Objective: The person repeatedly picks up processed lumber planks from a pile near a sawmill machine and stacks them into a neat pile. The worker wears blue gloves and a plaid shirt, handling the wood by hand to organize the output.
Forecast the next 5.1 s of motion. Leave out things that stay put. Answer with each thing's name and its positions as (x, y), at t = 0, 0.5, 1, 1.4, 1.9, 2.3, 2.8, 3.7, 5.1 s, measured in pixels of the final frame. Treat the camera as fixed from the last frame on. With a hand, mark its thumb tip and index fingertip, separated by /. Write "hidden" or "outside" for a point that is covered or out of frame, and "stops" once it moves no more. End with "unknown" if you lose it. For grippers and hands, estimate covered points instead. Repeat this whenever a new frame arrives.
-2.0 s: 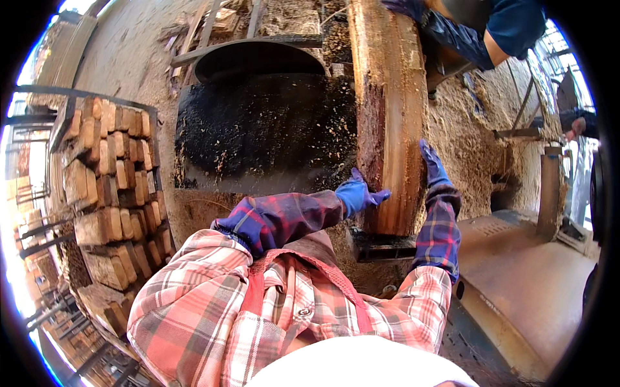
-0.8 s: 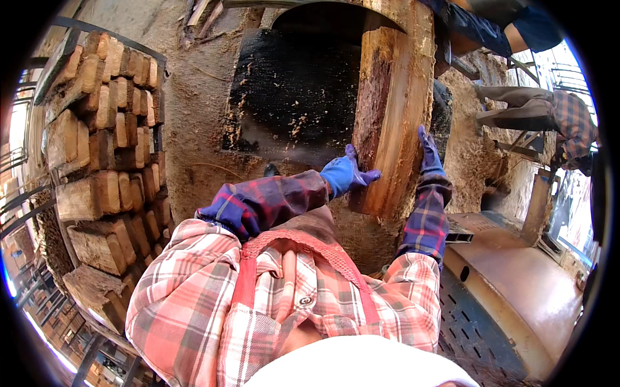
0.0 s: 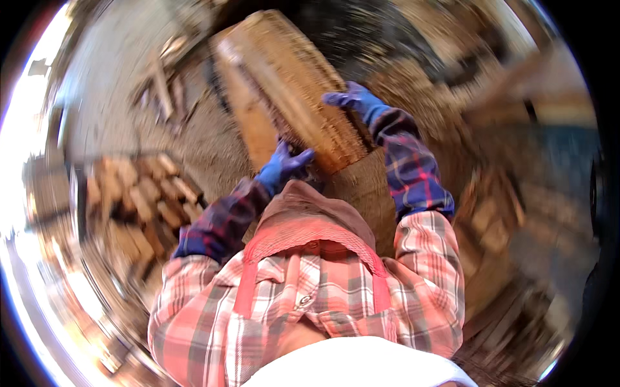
thick tan slab with bark edge: (298, 92) (408, 274) (433, 293) stops
flat light wooden plank: (248, 116) (248, 116) (248, 116) (248, 116) (248, 116) (248, 116) (248, 116) (248, 116) (110, 298)
flat light wooden plank: hidden hidden hidden hidden (360, 15) (362, 69) (255, 162) (178, 292) (178, 292)
left hand: (307, 155)/(302, 153) (431, 269)/(430, 270) (410, 251)/(406, 246) (323, 112)/(325, 107) (340, 42)/(336, 46) (352, 124)/(348, 129) (267, 242)/(244, 224) (239, 147)/(227, 141) (151, 321)/(146, 314)
right hand: (331, 104)/(330, 101) (401, 308)/(402, 301) (404, 290)/(400, 293) (377, 154)/(374, 152) (412, 53)/(402, 51) (407, 136)/(401, 126) (286, 86)/(278, 82) (331, 141)/(324, 137) (120, 306)/(106, 287)

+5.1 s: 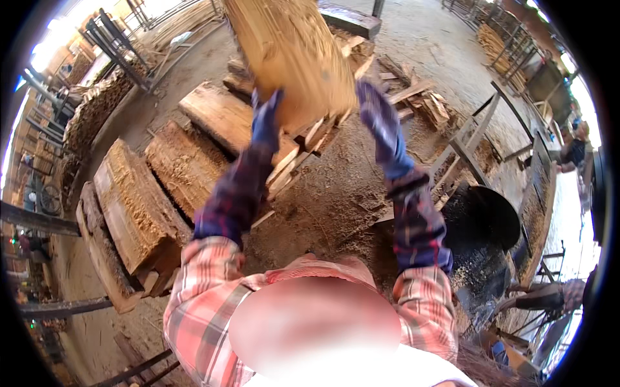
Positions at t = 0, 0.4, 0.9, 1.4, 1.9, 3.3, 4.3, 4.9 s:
left hand: (275, 113)/(272, 103) (353, 213)/(354, 210) (366, 278)/(360, 279) (374, 262)/(368, 264) (372, 261)/(371, 257) (388, 281)/(385, 276) (379, 284)/(380, 280) (389, 294)/(391, 292)
right hand: (369, 113)/(367, 88) (386, 304)/(383, 309) (376, 345)/(370, 340) (394, 318)/(388, 315) (379, 335)/(377, 334) (385, 332)/(382, 331) (380, 335)/(378, 335) (382, 335)/(378, 335)

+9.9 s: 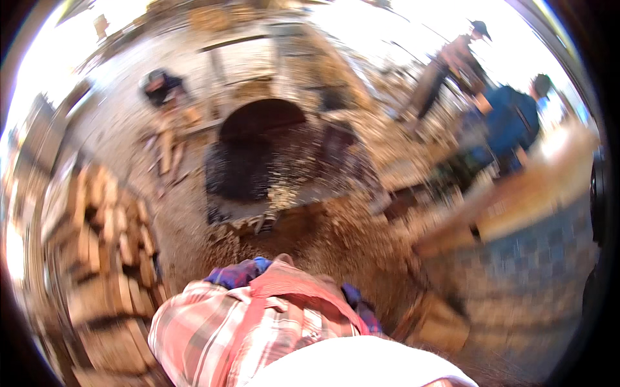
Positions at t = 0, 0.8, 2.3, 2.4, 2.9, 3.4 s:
right hand: (339, 289)/(339, 288) (340, 289)/(342, 288) (330, 269)/(328, 273) (324, 268)/(323, 272) (335, 195)/(330, 194) (379, 151)/(381, 156)

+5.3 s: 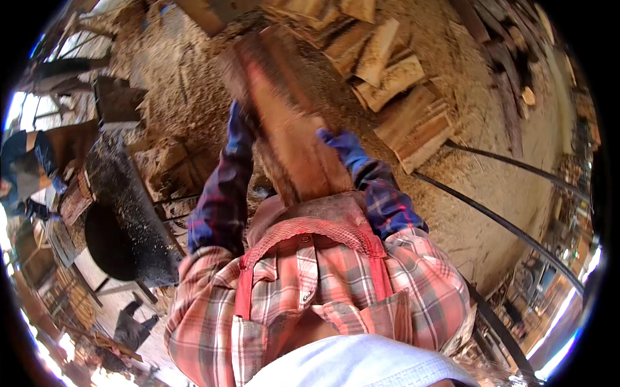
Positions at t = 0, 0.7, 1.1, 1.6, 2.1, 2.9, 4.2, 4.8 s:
wide reddish bark slab: (287, 118) hidden hidden hidden (331, 77) hidden hidden hidden
reddish bark slab with sawdust: (76, 199) (76, 199) (151, 176) (314, 121) (378, 122) hidden hidden hidden
left hand: (243, 102)/(250, 98) (172, 224)/(173, 220) (167, 215)/(174, 207) (274, 76)/(282, 76) (234, 165)/(232, 164) (202, 235)/(208, 233) (249, 231)/(253, 229) (233, 240)/(235, 237)
right hand: (324, 133)/(321, 131) (212, 152)/(211, 143) (173, 172)/(181, 161) (348, 171)/(363, 156) (277, 154)/(279, 151) (237, 166)/(239, 165) (214, 168)/(222, 171) (244, 140)/(248, 142)

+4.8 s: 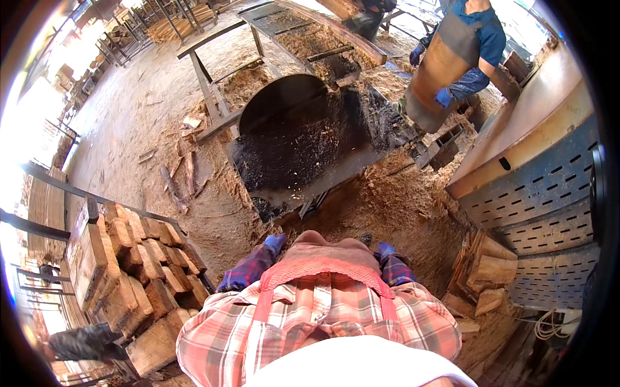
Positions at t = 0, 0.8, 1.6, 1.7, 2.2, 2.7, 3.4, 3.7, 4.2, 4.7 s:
long rough slabs with dark bark: hidden (384, 91) (368, 82) (370, 77) (370, 75) (367, 73) (385, 95) (383, 98) (366, 102) (367, 109)
left hand: (285, 240)/(286, 241) (278, 255)/(278, 254) (387, 115)/(390, 121) (391, 98)/(394, 106) (392, 93)/(395, 96) (390, 91)/(395, 96) (416, 125)/(417, 135) (411, 133)/(412, 143) (399, 143)/(398, 144) (395, 142)/(394, 143)
right hand: (377, 239)/(373, 242) (360, 206)/(358, 210) (417, 112)/(426, 90) (412, 116)/(422, 94) (405, 131)/(417, 110) (404, 130)/(414, 110) (438, 192)/(450, 164) (440, 165)/(447, 151) (395, 99)/(394, 107) (393, 105)/(391, 110)

